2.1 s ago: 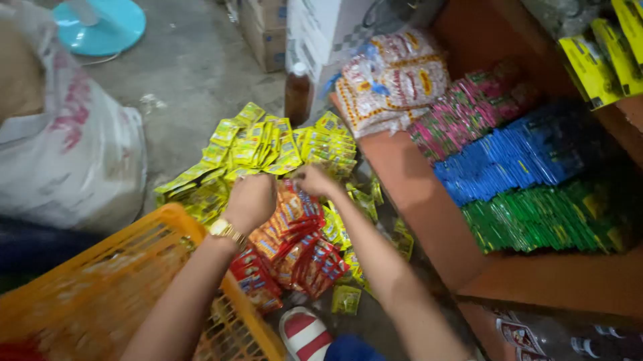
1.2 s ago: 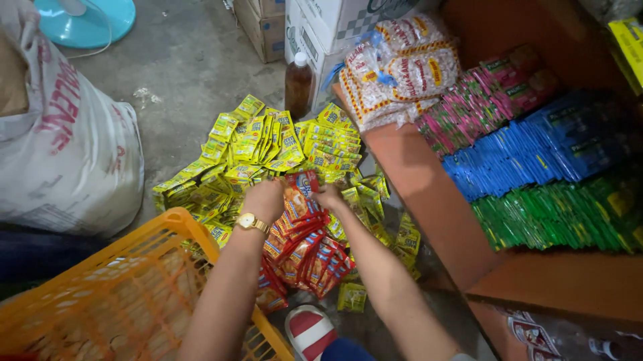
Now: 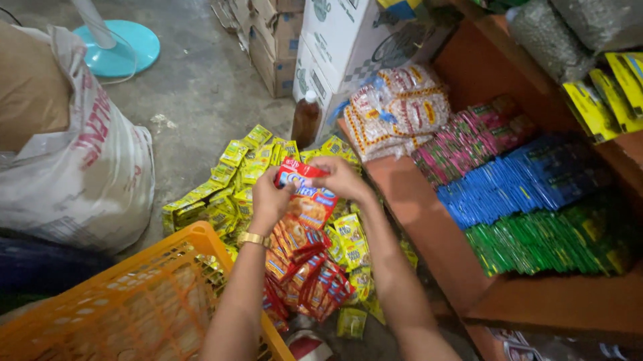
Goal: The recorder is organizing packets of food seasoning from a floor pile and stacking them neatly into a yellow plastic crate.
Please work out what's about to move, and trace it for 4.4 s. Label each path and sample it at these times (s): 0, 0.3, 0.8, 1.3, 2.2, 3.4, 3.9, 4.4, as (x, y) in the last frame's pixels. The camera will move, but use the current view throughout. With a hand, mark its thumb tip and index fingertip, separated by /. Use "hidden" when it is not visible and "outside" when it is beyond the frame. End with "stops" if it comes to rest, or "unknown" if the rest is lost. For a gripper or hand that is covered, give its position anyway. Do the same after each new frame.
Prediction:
red Crispy Fry seasoning packet: (306, 191) (301, 188) (134, 262) outside outside (34, 355) (35, 352) (13, 359)
left hand: (294, 183)/(283, 170) (283, 176)/(282, 173) (35, 283)/(50, 276) outside outside outside outside outside
right hand: (306, 185)/(307, 177) (310, 189)/(310, 177) (129, 284)/(128, 258) outside outside outside outside outside

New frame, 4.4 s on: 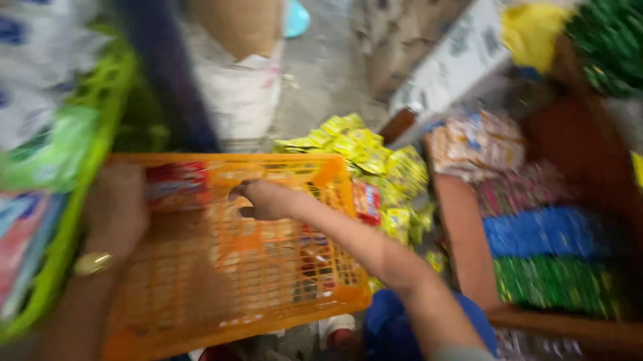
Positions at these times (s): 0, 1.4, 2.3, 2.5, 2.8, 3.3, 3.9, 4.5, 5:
yellow-orange plastic crate: (226, 251) (226, 251) (226, 251) (226, 251) (226, 251) (226, 251) (226, 251) (237, 236) (244, 203)
red Crispy Fry seasoning packet: (178, 189) hidden (158, 173) stops
red Crispy Fry seasoning packet: hidden (357, 197) (375, 183) (386, 148) (345, 87) (233, 164) (168, 194) (177, 193) (197, 164)
left hand: (136, 185)/(136, 183) (364, 186)/(353, 178) (392, 175)/(380, 174) (387, 156)/(379, 155) (348, 113)/(340, 106) (215, 180)/(205, 150) (138, 195)/(125, 180) (155, 199)/(130, 187) (183, 178)/(162, 145)
right hand: (239, 214)/(231, 198) (379, 205)/(380, 208) (397, 181)/(392, 187) (417, 147)/(412, 144) (401, 90)/(398, 84) (259, 150)/(246, 139) (177, 184)/(162, 176) (237, 159)/(226, 139) (261, 133)/(257, 124)

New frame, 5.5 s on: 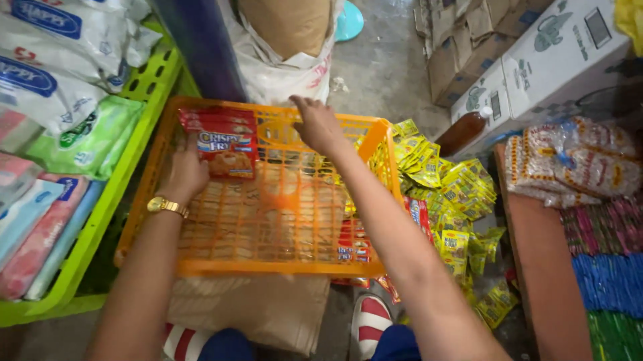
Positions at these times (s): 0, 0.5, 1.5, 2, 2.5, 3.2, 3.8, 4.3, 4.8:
red Crispy Fry seasoning packet: (409, 214) (409, 214) (409, 214) (409, 214) (407, 209) (423, 207) (466, 169) (467, 146) (342, 120)
left hand: (203, 161)/(193, 126) (230, 168)/(235, 160) (282, 179)/(279, 172) (428, 176)/(431, 173) (411, 205)/(406, 207) (430, 198)/(429, 197) (447, 167)/(448, 161) (449, 147)/(448, 140) (305, 111)/(306, 109)
right hand: (293, 126)/(290, 101) (372, 113)/(374, 98) (407, 130)/(407, 124) (417, 171)/(415, 169) (425, 216)/(427, 216) (414, 215)/(421, 216) (492, 164)/(493, 152) (477, 151)/(477, 145) (366, 137)/(366, 127)

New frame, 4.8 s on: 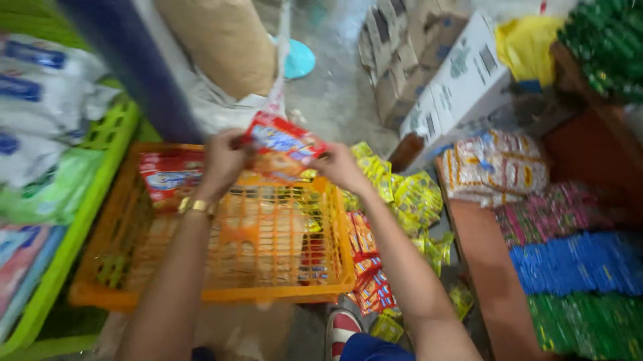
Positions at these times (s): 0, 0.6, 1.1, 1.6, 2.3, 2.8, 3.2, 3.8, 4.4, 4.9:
red Crispy Fry seasoning packet: (283, 148) (180, 193) (184, 187) (192, 188) stops
red Crispy Fry seasoning packet: (386, 225) (386, 225) (386, 225) (386, 225) (386, 225) (374, 224) (375, 221) (387, 215) (406, 164) (265, 153)
left hand: (253, 144)/(253, 143) (145, 199)/(147, 198) (178, 208)/(173, 193) (190, 214)/(183, 204) (406, 192)/(399, 193) (370, 211)/(368, 212) (368, 212)/(365, 198) (372, 213)/(367, 212) (390, 157)/(390, 154) (241, 143)/(234, 143)
right hand: (305, 160)/(305, 152) (205, 180)/(214, 185) (214, 189)/(218, 188) (221, 198)/(223, 188) (403, 194)/(398, 199) (391, 235)/(385, 239) (395, 234)/(388, 237) (400, 224)/(400, 220) (422, 176)/(418, 165) (292, 162)/(293, 164)

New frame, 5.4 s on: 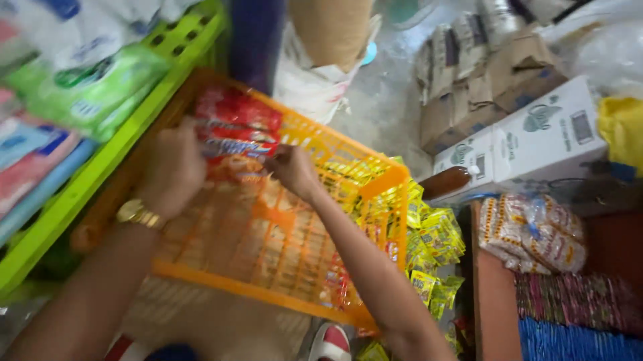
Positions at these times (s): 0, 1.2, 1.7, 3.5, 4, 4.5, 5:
red Crispy Fry seasoning packet: (236, 153) (216, 148) (220, 149) (226, 151) stops
left hand: (188, 148)/(192, 133) (199, 185)/(196, 155) (199, 186)/(197, 156) unknown
right hand: (261, 157)/(263, 162) (247, 194)/(243, 181) (258, 183)/(253, 152) unknown

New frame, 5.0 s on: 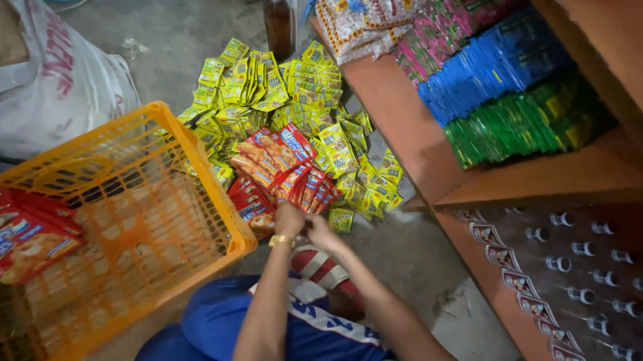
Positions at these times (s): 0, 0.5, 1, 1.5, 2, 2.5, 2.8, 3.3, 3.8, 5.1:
red Crispy Fry seasoning packet: (256, 216) (254, 212) (260, 202) (325, 197) (315, 220) (39, 278) outside outside outside outside
left hand: (303, 213)/(295, 213) (271, 210)/(264, 211) (276, 203)/(264, 202) (302, 201)/(306, 196) (286, 226)/(282, 224) outside outside outside outside outside
right hand: (299, 227)/(293, 221) (272, 212)/(270, 204) (275, 208)/(275, 203) (351, 191)/(349, 186) (347, 213)/(347, 203) (112, 248)/(116, 233) outside outside (36, 293)/(9, 293) unknown

